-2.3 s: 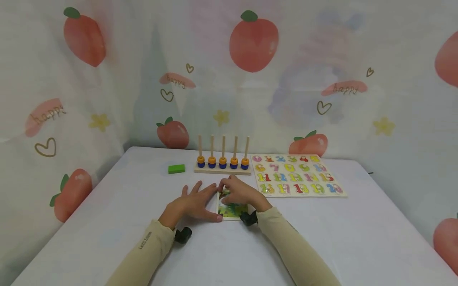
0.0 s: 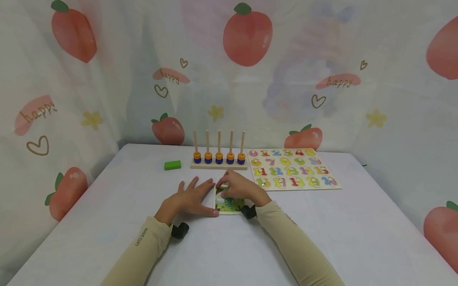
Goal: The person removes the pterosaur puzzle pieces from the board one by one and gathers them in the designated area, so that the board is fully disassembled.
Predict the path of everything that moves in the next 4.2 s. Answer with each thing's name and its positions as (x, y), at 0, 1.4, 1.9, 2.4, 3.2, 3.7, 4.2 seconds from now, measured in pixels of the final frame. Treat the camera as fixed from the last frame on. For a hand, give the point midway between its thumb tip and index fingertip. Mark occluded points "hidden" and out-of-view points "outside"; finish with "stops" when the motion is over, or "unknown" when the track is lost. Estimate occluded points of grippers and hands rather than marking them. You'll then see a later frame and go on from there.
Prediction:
corner jigsaw piece with dark green foliage: (223, 189) (230, 181) (254, 175) (283, 179) (319, 193) stops
right hand: (227, 193) (240, 178) (265, 173) (292, 176) (328, 190) stops

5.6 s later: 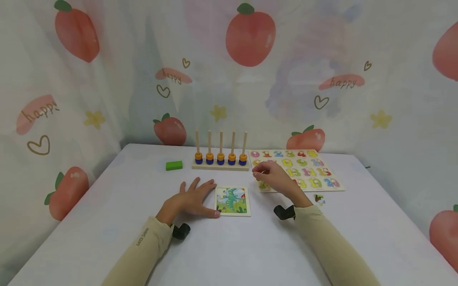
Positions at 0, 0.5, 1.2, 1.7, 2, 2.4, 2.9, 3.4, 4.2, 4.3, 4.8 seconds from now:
jigsaw piece with teal pterosaur head: (230, 193) (230, 193) (230, 193) (230, 193) (231, 192) (231, 191) (231, 190) (233, 188) (266, 184) (271, 184) (297, 184)
right hand: (261, 173) (246, 178) (238, 189) (234, 195) (234, 196) (236, 193) (240, 187) (244, 185) (276, 181) (281, 180) (307, 181)

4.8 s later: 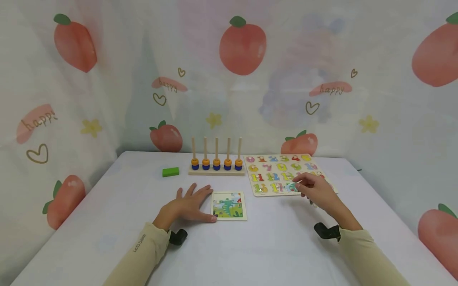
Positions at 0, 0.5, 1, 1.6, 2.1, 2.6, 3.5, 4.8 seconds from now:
jigsaw piece with teal pterosaur head: (291, 187) (312, 186) (325, 192) (327, 201) stops
right hand: (301, 184) (322, 183) (335, 190) (338, 198) (340, 199) (332, 193) (280, 173) (240, 197)

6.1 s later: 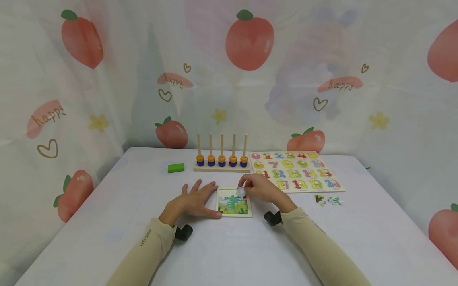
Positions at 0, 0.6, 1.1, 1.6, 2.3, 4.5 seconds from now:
pale blue corner jigsaw piece with red patch: (241, 192) (245, 184) (259, 181) (278, 180) (313, 178) (348, 200)
right hand: (251, 188) (256, 181) (270, 177) (288, 176) (321, 176) (358, 191)

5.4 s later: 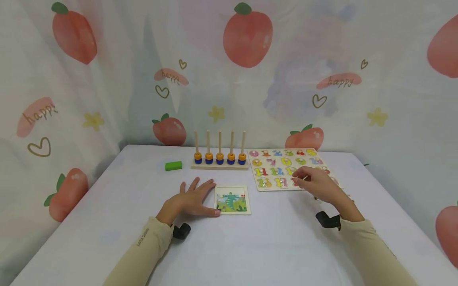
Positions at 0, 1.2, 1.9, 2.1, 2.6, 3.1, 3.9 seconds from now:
edge jigsaw piece with teal wing tip: (221, 199) (221, 199) (222, 199) (223, 199) (223, 197) (226, 194) (257, 189)
right hand: (300, 179) (234, 193) (232, 200) (232, 199) (233, 195) (237, 191) (268, 187)

